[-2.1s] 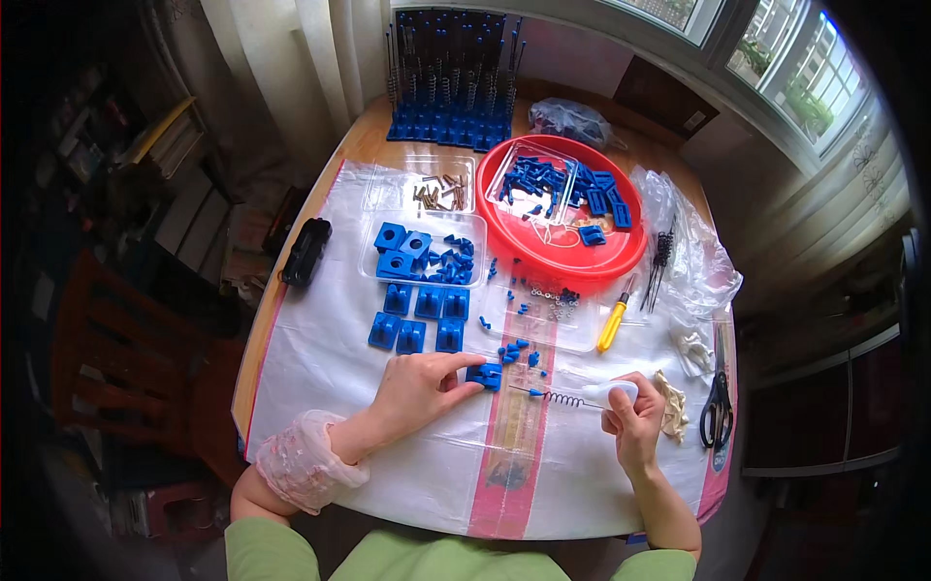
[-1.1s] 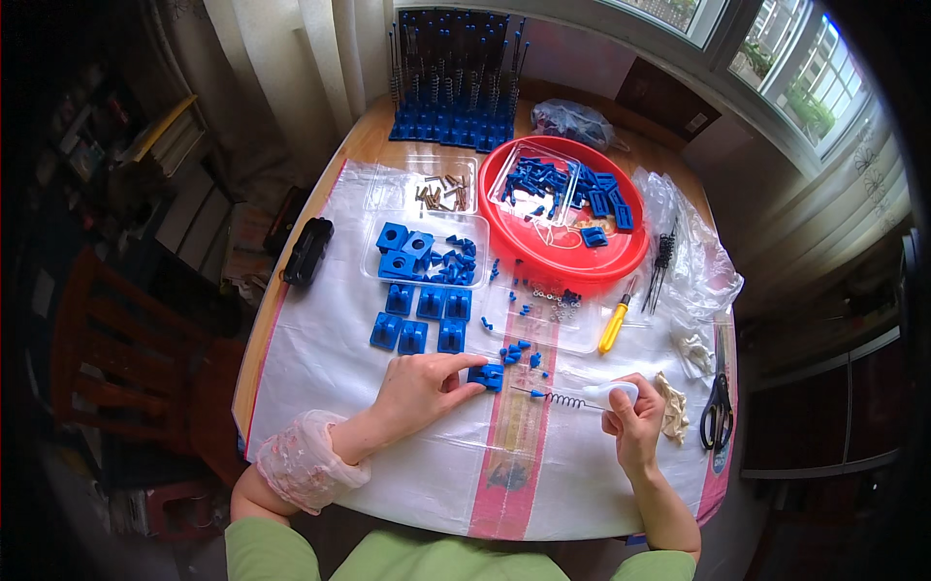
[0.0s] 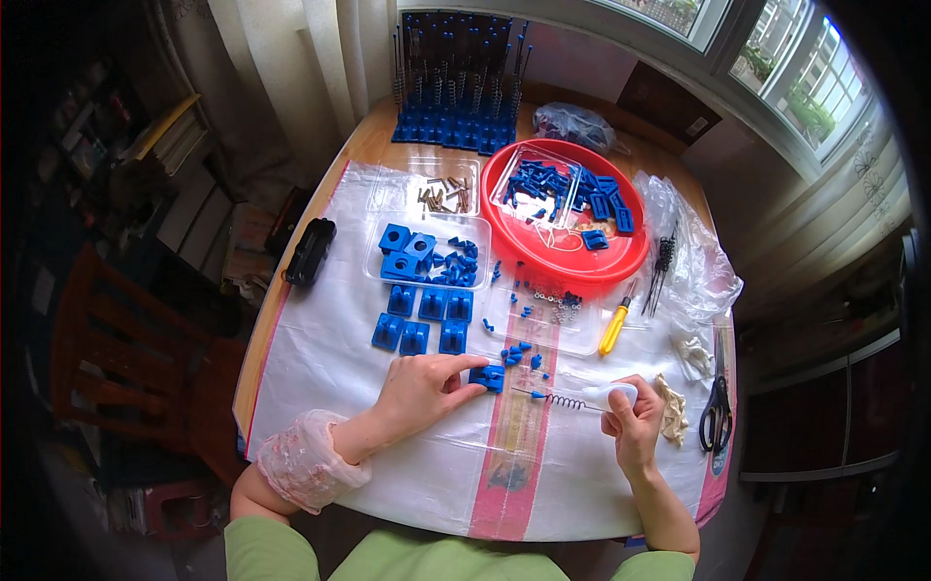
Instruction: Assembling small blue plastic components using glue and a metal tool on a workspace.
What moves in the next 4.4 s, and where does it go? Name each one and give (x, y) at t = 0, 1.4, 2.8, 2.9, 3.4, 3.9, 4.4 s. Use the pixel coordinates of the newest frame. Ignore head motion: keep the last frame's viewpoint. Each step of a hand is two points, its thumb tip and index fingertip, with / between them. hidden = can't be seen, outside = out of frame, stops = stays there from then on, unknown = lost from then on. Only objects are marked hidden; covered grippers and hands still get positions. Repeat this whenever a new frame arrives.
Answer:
small white glue bottle: (618, 395) (618, 394) (630, 359) (624, 362) stops
right hand: (615, 388)/(612, 396) (613, 389)/(609, 394) (620, 367)/(637, 367) (615, 371)/(632, 368) (615, 374)/(635, 364) (582, 427)/(590, 411) (545, 409)/(549, 398)

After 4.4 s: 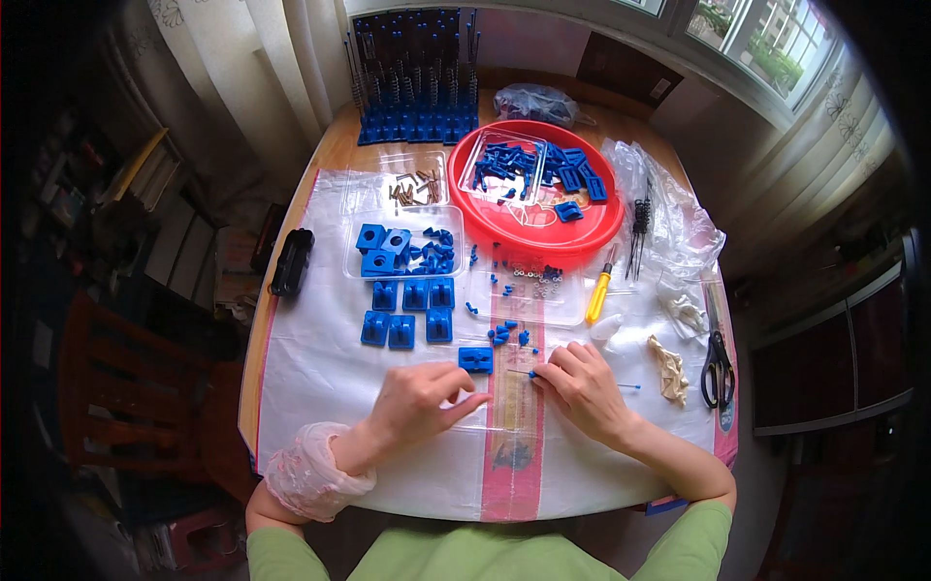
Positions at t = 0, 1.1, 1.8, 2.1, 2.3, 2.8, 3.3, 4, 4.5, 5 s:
metal rod with spring and blue tips: (564, 379) (557, 363) (543, 352) (569, 315) (559, 299) (545, 302) (535, 312) (524, 315) stops
left hand: (483, 397)/(463, 393) (496, 393)/(508, 387) (494, 392)/(505, 380) (485, 383)/(477, 356) (478, 377)/(468, 346) (484, 371)/(484, 349) (479, 362)/(483, 352) (484, 367)/(487, 353) (485, 369)/(488, 353) (487, 375)/(490, 354)
right hand: (540, 384)/(543, 373) (532, 402)/(534, 382) (506, 387)/(502, 368) (524, 353)/(523, 326) (521, 340)/(527, 298) (513, 344)/(515, 307) (509, 348)/(507, 315) (501, 349)/(498, 317) stops

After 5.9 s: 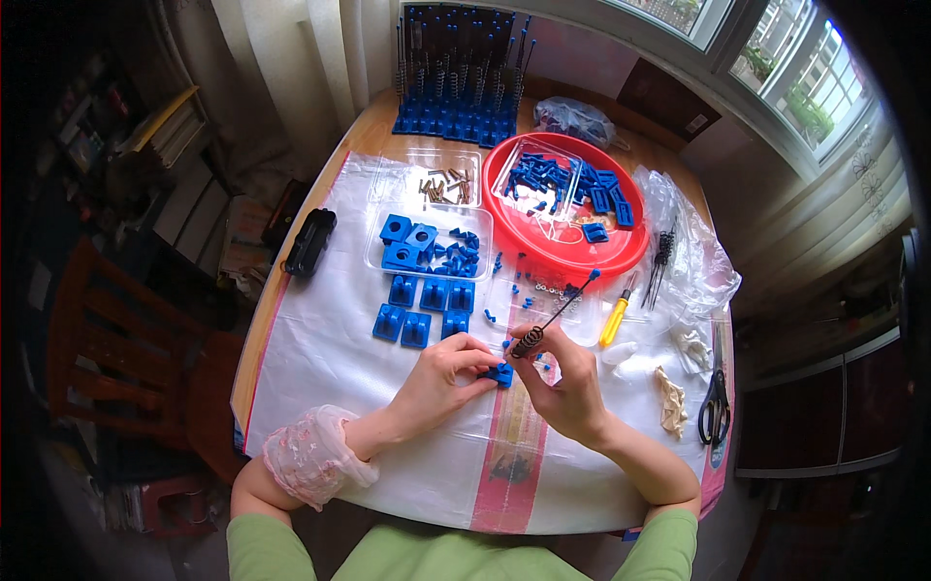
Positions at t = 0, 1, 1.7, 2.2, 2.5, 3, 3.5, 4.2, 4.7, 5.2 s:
left hand: (496, 384)/(501, 366) (495, 384)/(502, 366) (495, 384)/(500, 365) (495, 384)/(500, 364) (495, 385)/(499, 365) (495, 384)/(500, 364) (496, 387)/(504, 360) (500, 388)/(497, 355) (499, 388)/(495, 353) (496, 386)/(488, 344)
right hand: (515, 360)/(517, 332) (513, 361)/(513, 338) (512, 362)/(510, 340) (511, 363)/(511, 341) (510, 363)/(510, 338) (517, 358)/(517, 325) (523, 354)/(526, 319) (514, 379)/(536, 299) (512, 373)/(533, 306) (503, 383)/(518, 326)

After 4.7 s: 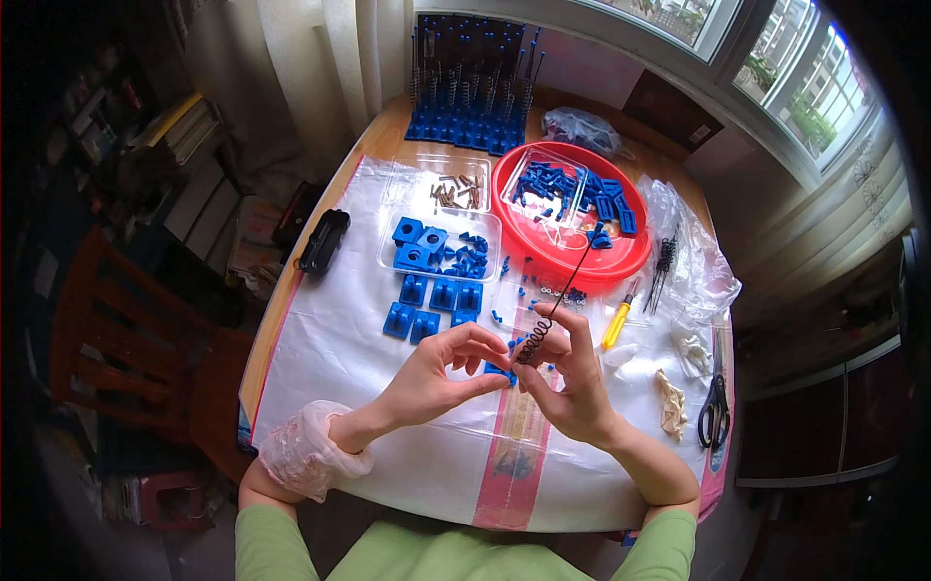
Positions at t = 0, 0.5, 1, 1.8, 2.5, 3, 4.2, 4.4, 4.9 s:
metal rod with spring and blue tips: (545, 324) (538, 340) (547, 349) (545, 333) (533, 344) (530, 346) stops
right hand: (517, 370)/(539, 306) (509, 379)/(525, 323) (520, 371)/(522, 355) (526, 353)/(527, 341) (521, 361)/(522, 351) stops

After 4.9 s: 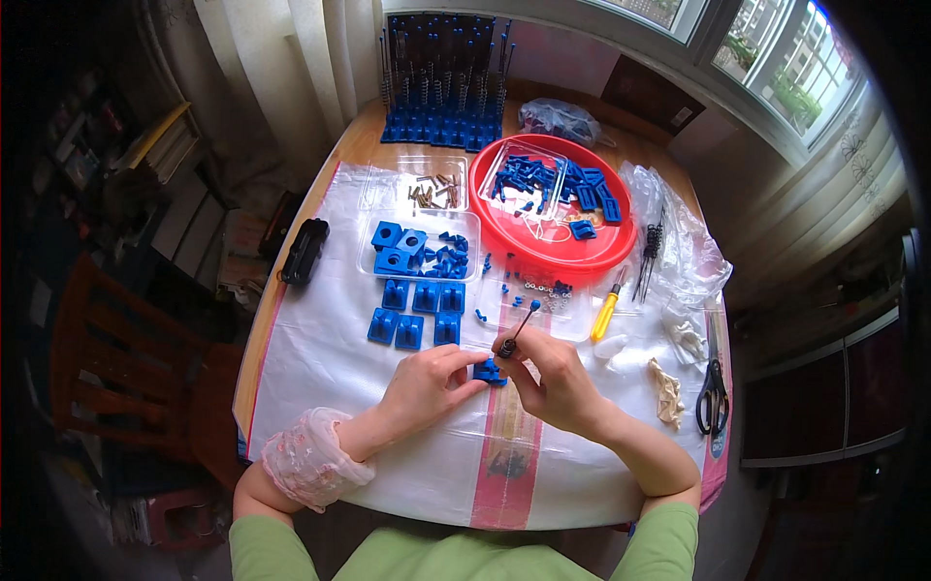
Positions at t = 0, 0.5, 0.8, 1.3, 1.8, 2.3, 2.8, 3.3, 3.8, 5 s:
left hand: (481, 385)/(483, 360) (479, 385)/(485, 360) (479, 385)/(485, 360) (480, 387)/(484, 361) (481, 387)/(478, 364) (479, 386)/(485, 360) (479, 388)/(484, 360) (470, 354)/(476, 337) (501, 345)/(503, 333) (510, 347)/(529, 353)
right hand: (503, 361)/(505, 350) (505, 361)/(502, 351) (503, 361)/(504, 352) (503, 362)/(505, 352) (502, 362)/(506, 352) (503, 362)/(505, 351) (507, 363)/(502, 352) (502, 359)/(503, 350) (501, 361)/(502, 346) (604, 345)/(612, 316)

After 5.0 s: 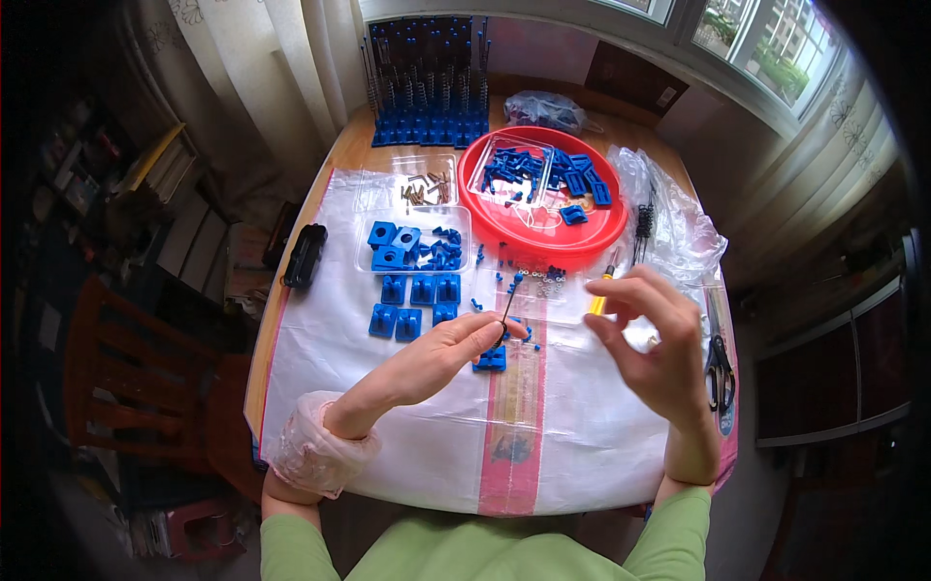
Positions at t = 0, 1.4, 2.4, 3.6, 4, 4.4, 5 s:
small white glue bottle: (606, 327) (606, 327) (606, 327) (607, 328) (608, 328) (655, 320) (666, 391)
left hand: (502, 328)/(523, 336) (500, 329)/(520, 317) (500, 326)/(511, 300) (498, 325)/(498, 342) stops
right hand: (591, 320)/(595, 290) (499, 348)/(495, 344) (503, 343)/(497, 331) (612, 345)/(623, 310) (610, 338)/(618, 324) (649, 326)/(658, 313) (674, 389)/(666, 382)

